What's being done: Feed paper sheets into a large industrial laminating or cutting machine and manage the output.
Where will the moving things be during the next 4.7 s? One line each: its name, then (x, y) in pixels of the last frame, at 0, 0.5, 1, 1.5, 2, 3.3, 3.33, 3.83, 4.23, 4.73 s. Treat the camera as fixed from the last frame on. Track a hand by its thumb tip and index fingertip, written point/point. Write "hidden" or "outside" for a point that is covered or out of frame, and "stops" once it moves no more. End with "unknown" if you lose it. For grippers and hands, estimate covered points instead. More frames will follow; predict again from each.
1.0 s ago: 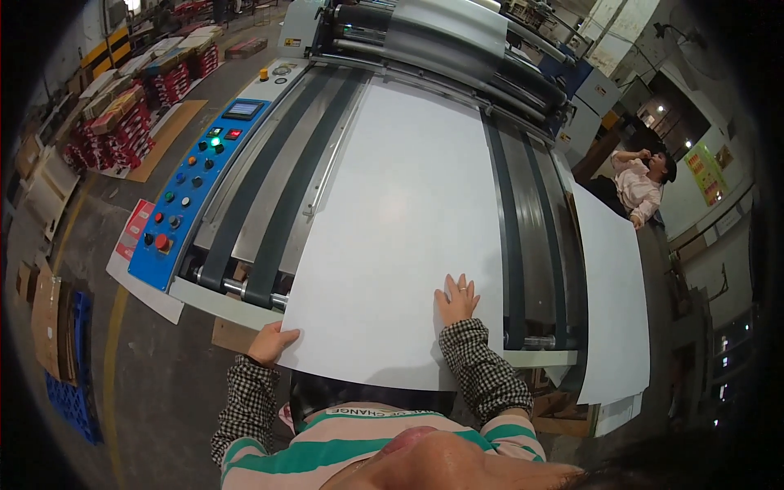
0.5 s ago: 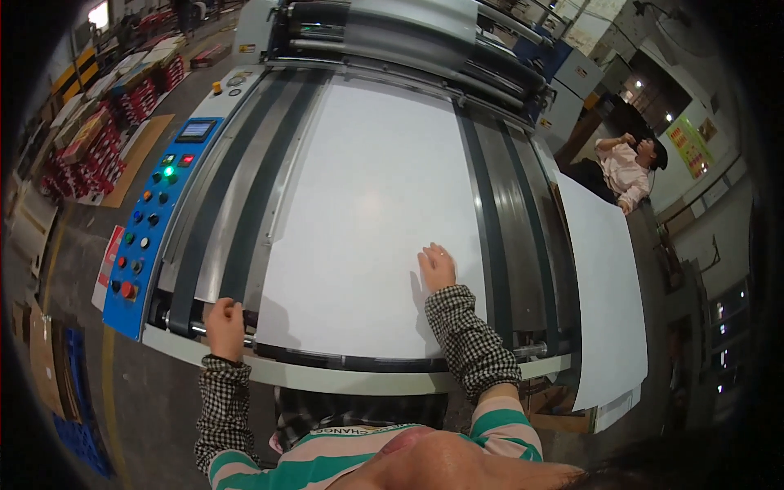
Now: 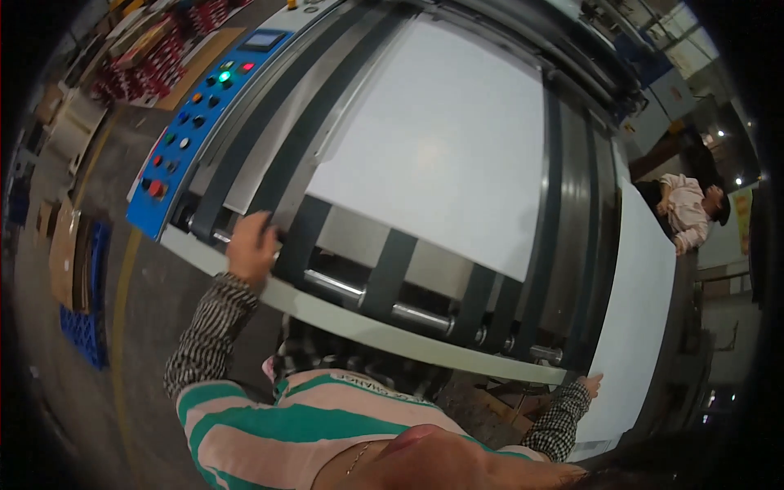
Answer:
large white paper sheet: (637, 312) (594, 315) (429, 257) (388, 210) (395, 153) (477, 104) (477, 104) (477, 104) hidden hidden
large white paper sheet: hidden hidden (634, 318) (634, 318) (634, 318) (548, 352) (541, 355) (391, 327) (395, 208) (492, 154)
left hand: (266, 232)/(262, 217) (334, 234)/(347, 206) (167, 169)/(155, 176) (170, 170)/(162, 172) (150, 194)/(143, 192) (411, 324)/(408, 303) (399, 316)/(397, 296) (278, 318)/(285, 308) (278, 276)/(282, 269) (257, 230)/(256, 229)
right hand: (580, 375)/(600, 372) (521, 334)/(534, 317) (433, 248)/(445, 239) (415, 273)/(447, 252) (419, 222)/(447, 202) (443, 273)/(445, 267) (431, 273)/(432, 267) (446, 299)/(466, 284) (446, 258)/(465, 242) (587, 343)/(601, 340)

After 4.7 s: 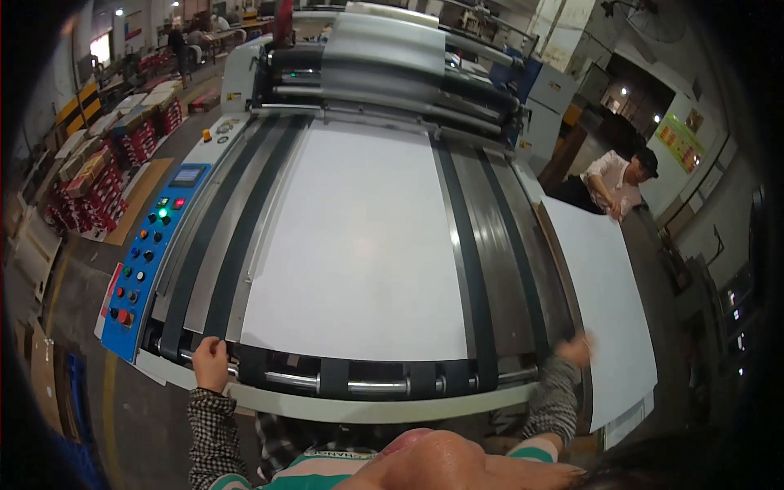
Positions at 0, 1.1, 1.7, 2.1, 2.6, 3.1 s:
large white paper sheet: (609, 300) (385, 313) (334, 304) (352, 254) (361, 213) (361, 213)
large white paper sheet: hidden (609, 307) (609, 307) (609, 307) (610, 302) (507, 335)
left hand: (223, 340)/(222, 341) (270, 381)/(276, 372) (255, 414)/(260, 407) (233, 347)/(235, 345) (257, 347)/(258, 347) (400, 409)/(396, 391)
right hand: (570, 348)/(582, 338) (423, 344)/(433, 333) (409, 356)/(422, 337) (404, 307)/(415, 293) (594, 385)/(602, 380) (422, 351)/(426, 340)

